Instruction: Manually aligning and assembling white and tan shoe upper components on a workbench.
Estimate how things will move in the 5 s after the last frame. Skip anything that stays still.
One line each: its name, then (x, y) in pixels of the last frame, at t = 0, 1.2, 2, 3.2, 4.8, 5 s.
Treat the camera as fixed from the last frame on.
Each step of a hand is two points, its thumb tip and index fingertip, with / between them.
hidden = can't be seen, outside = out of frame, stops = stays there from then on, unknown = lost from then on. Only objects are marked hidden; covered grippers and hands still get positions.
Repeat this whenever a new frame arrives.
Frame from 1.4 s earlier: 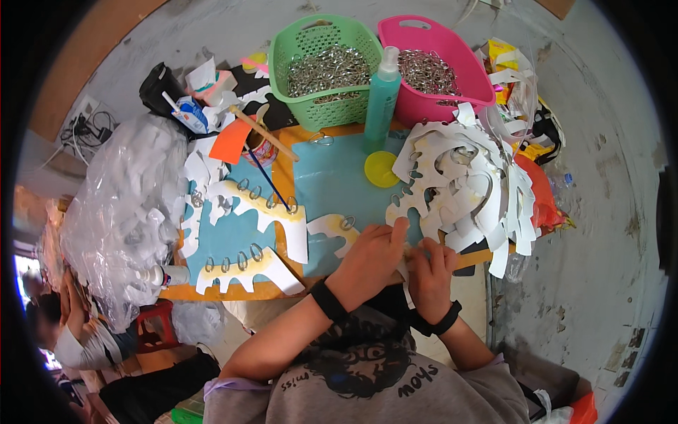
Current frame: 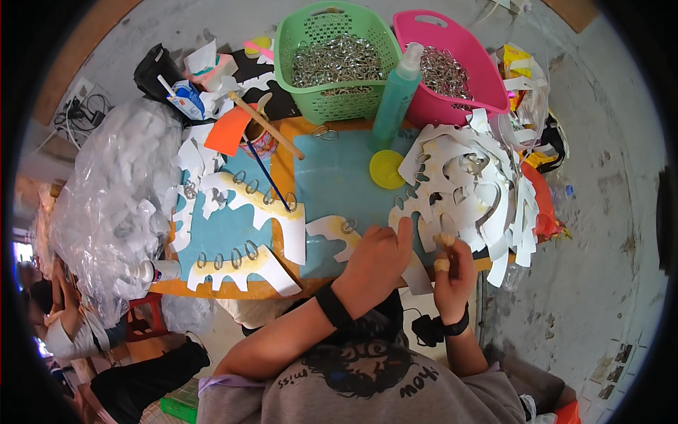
white and tan shoe upper piece with metal rings: (358, 237) (355, 234) (358, 239) (361, 253) (357, 251) (355, 249)
left hand: (399, 251)/(406, 230) (390, 256)/(397, 248) (395, 249)/(400, 242) (392, 281)/(392, 274) (397, 260)/(404, 236) (398, 260)/(403, 233)
right hand: (435, 259)/(443, 240) (410, 266)/(407, 252) (413, 286)/(412, 275) (415, 282)/(407, 265) (415, 295)/(404, 277) (417, 294)/(405, 277)

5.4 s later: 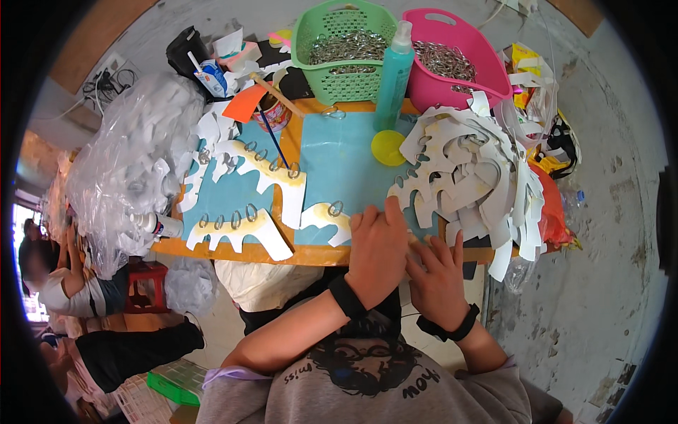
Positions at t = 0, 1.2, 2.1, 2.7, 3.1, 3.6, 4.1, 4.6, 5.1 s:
white and tan shoe upper piece with metal rings: (353, 225) (375, 239) (360, 229) (361, 230) (360, 228) (362, 232) stops
left hand: (395, 235)/(397, 211) (370, 251)/(377, 226) (382, 229)/(385, 217) (390, 231)/(387, 193) (387, 238)/(390, 208) (383, 250)/(390, 227) (370, 258)/(382, 244) (384, 265)/(389, 246) (368, 272)/(381, 255)
right hand: (417, 275)/(406, 258) (411, 274)/(398, 250) (420, 277)/(406, 248) (420, 275)/(403, 252) (423, 276)/(404, 252) (416, 272)/(399, 247) (414, 273)/(400, 250) (423, 274)/(420, 237) (420, 277)/(412, 255)

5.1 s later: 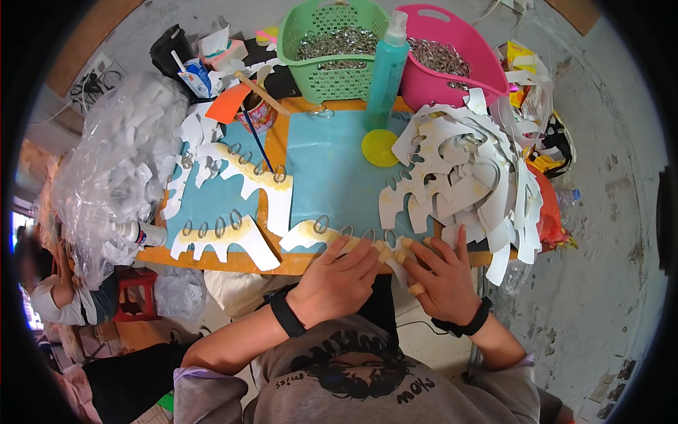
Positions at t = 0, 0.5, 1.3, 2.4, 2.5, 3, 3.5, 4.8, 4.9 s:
left hand: (361, 281)/(374, 263) (369, 282)/(374, 263) (367, 282)/(373, 264) (377, 279)/(375, 263) (379, 277)/(382, 259) (375, 261)/(386, 239) (370, 250)/(381, 220) (368, 276)/(372, 273) (370, 275)/(373, 271)
right hand: (416, 284)/(406, 262) (434, 271)/(438, 248) (417, 285)/(406, 263) (422, 271)/(420, 248) (417, 271)/(418, 247) (424, 256)/(431, 223) (401, 280)/(403, 247) (400, 253)/(387, 234) (400, 252)/(387, 232)

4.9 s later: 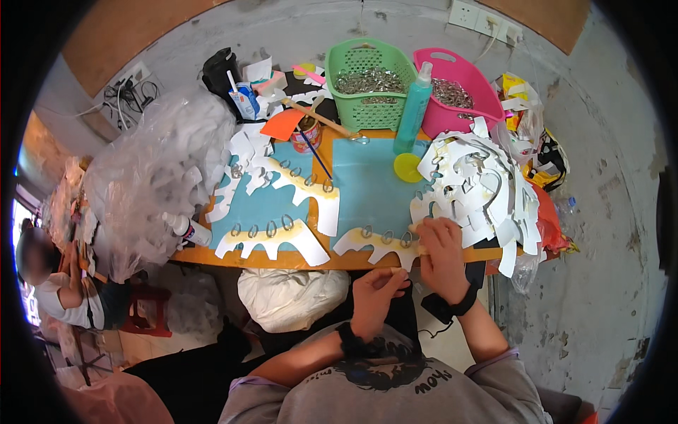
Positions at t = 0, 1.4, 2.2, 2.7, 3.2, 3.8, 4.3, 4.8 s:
white and tan shoe upper piece with metal rings: (389, 246) (389, 265) (387, 268) (387, 262) (392, 241) stops
left hand: (401, 272)/(403, 271) (398, 273)/(395, 266) (393, 278)/(379, 263) (401, 275)/(379, 253) (385, 249)/(383, 222) (382, 239)/(386, 215) (386, 236)/(392, 211) (385, 242)/(390, 215)
right hand: (426, 252)/(415, 233) (420, 268)/(419, 257) (418, 272)/(415, 260) (410, 265)/(412, 254) (407, 246)/(401, 236) (404, 248)/(402, 239) (402, 247)/(399, 237) (405, 251)/(401, 243)

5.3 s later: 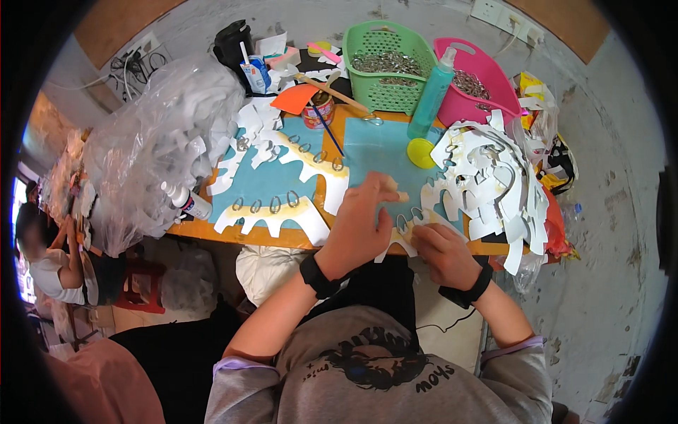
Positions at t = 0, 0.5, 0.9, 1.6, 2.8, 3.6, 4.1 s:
left hand: (384, 216)/(394, 188) (399, 256)/(404, 240) (396, 263)/(401, 244) (390, 255)/(404, 233) (406, 265)/(413, 248) (388, 258)/(402, 233) (400, 246)/(414, 220)
right hand: (428, 256)/(414, 243) (430, 240)/(422, 226) (420, 243)/(411, 233) (428, 249)/(418, 237) (426, 227)/(422, 199) (423, 246)/(416, 235) (430, 237)/(428, 223)

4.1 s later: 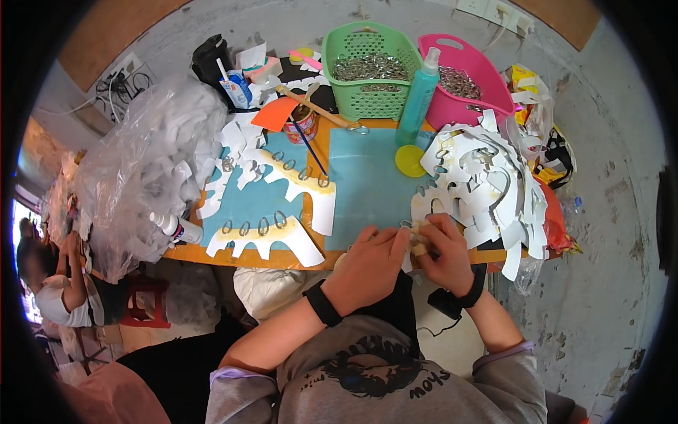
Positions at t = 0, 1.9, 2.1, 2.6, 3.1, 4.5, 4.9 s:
left hand: (392, 259)/(405, 233) (398, 257)/(408, 225) (397, 256)/(408, 232) (402, 261)/(407, 249) stops
right hand: (423, 248)/(421, 234) (431, 255)/(430, 227) (429, 250)/(433, 219) (436, 250)/(434, 217) (434, 250)/(433, 212) (435, 239)/(435, 196) (427, 241)/(431, 195)

